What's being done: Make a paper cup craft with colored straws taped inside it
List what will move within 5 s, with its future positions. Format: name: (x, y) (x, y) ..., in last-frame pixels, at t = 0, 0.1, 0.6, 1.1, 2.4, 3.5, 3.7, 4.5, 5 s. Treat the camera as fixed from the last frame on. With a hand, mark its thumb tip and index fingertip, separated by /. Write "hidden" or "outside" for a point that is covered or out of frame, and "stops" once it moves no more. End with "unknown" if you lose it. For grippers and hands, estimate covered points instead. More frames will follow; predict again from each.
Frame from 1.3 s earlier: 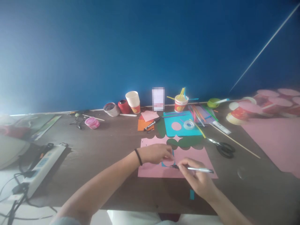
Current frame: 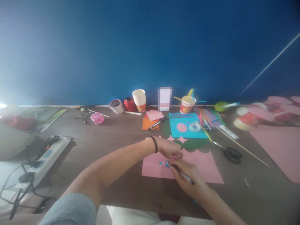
black and white pen: (182, 174) (182, 174) (183, 174) (185, 175) (213, 181) (222, 147) (218, 146) (174, 137) (171, 135)
small blue paper piece: (167, 164) (167, 164) (168, 164) (168, 165) (171, 166) (172, 159) stops
left hand: (173, 158)/(177, 162) (173, 158)/(177, 162) (174, 158)/(177, 162) (175, 157)/(177, 162) (174, 158)/(178, 162) (160, 150)/(165, 146) (162, 149)/(165, 146) (158, 134)/(162, 135) (158, 135)/(163, 135)
right hand: (174, 168)/(170, 167) (174, 168)/(170, 167) (174, 168)/(171, 169) (176, 169)/(173, 172) (201, 171)/(197, 168) (225, 159)/(213, 151) (223, 159)/(213, 153) (183, 139)/(176, 136) (179, 137)/(172, 135)

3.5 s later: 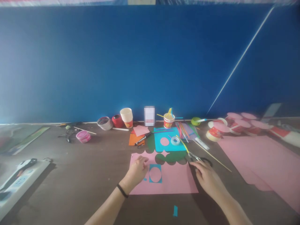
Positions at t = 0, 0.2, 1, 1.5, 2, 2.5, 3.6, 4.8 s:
black and white pen: (197, 159) (194, 158) (157, 152) (154, 151) (151, 151) (153, 151) (156, 149) (156, 149)
pink paper circle template: (156, 174) (156, 174) (156, 174) (156, 174) (156, 174) (156, 174) (186, 169) (194, 185)
small blue paper piece: (156, 174) (156, 174) (156, 174) (156, 174) (156, 174) (156, 174) (157, 174) (156, 163)
black-handled scissors: (204, 161) (204, 161) (204, 161) (204, 161) (204, 161) (204, 161) (204, 161) (208, 171)
left hand: (145, 166)/(149, 161) (147, 166)/(150, 162) (144, 150)/(147, 151) (144, 152)/(148, 152) (145, 152)/(149, 152) (142, 157)/(145, 154) (156, 173)/(157, 164) (155, 162)/(155, 163)
right hand: (199, 170)/(190, 164) (198, 170)/(190, 165) (164, 154)/(158, 151) (161, 152)/(155, 151) (158, 152)/(153, 153) (157, 161)/(154, 159) (189, 171)/(184, 166) (212, 177)/(209, 174)

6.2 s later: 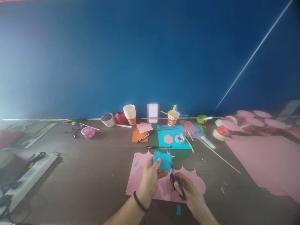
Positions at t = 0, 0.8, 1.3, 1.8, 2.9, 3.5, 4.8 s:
right hand: (173, 180)/(173, 184) (172, 181)/(174, 186) (173, 181)/(175, 188) (172, 182)/(175, 188) (172, 184)/(177, 191) (173, 184)/(178, 191) (173, 185)/(180, 193)

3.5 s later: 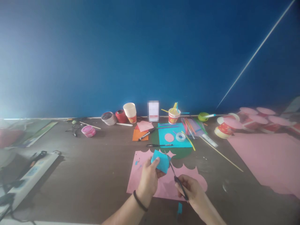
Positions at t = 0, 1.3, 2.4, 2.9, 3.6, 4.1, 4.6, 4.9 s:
black-handled scissors: (177, 179) (177, 180) (178, 182) (180, 182) (182, 184) (182, 184) (183, 183) (183, 178)
right hand: (174, 182)/(179, 190) (174, 184)/(181, 191) (174, 187)/(182, 192) (177, 190)/(185, 193) (178, 190)/(186, 193) (179, 191)/(187, 193) (179, 187)/(187, 191) (179, 180)/(186, 186)

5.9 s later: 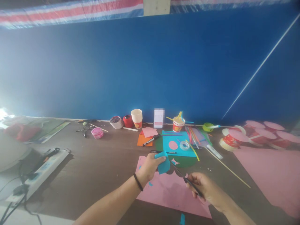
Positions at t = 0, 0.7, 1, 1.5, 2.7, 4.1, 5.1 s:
small blue paper piece: (163, 162) (163, 163) (163, 163) (163, 162) (163, 163) (163, 170) (164, 165)
black-handled scissors: (187, 180) (189, 180) (189, 180) (189, 180) (189, 181) (191, 184) (189, 182)
left hand: (167, 157)/(167, 160) (168, 158)/(167, 161) (169, 159)/(168, 162) (168, 159)/(168, 160) (169, 160)/(169, 161) (170, 170)/(173, 169) (170, 160)/(170, 164)
right hand: (184, 181)/(188, 187) (185, 184)/(191, 188) (185, 182)/(192, 188) (186, 181)/(191, 187) (185, 186)/(193, 188) (189, 191)/(196, 191) (187, 186)/(192, 189)

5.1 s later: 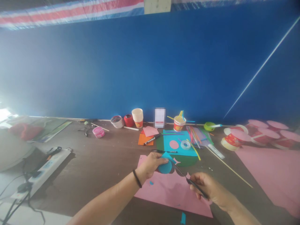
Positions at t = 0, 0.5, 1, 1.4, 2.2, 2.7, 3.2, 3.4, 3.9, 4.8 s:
small blue paper piece: (165, 164) (165, 166) (164, 167) (164, 169) (163, 171) (163, 172) (163, 170) (163, 170) (164, 165) (164, 167)
left hand: (170, 160)/(170, 163) (170, 162)/(170, 165) (170, 164)/(171, 166) (171, 166)/(170, 169) (170, 170)/(168, 172) (170, 170)/(169, 173) (168, 166)/(166, 168) (168, 167)/(166, 169) (165, 160)/(166, 161) (167, 160)/(168, 160)
right hand: (188, 186)/(193, 188) (187, 187)/(194, 188) (188, 187)/(195, 188) (189, 190)/(195, 188) (190, 191)/(195, 190) (188, 189)/(195, 191) (188, 189)/(195, 190) (188, 190)/(195, 191) (185, 183)/(190, 187) (185, 185)/(192, 187)

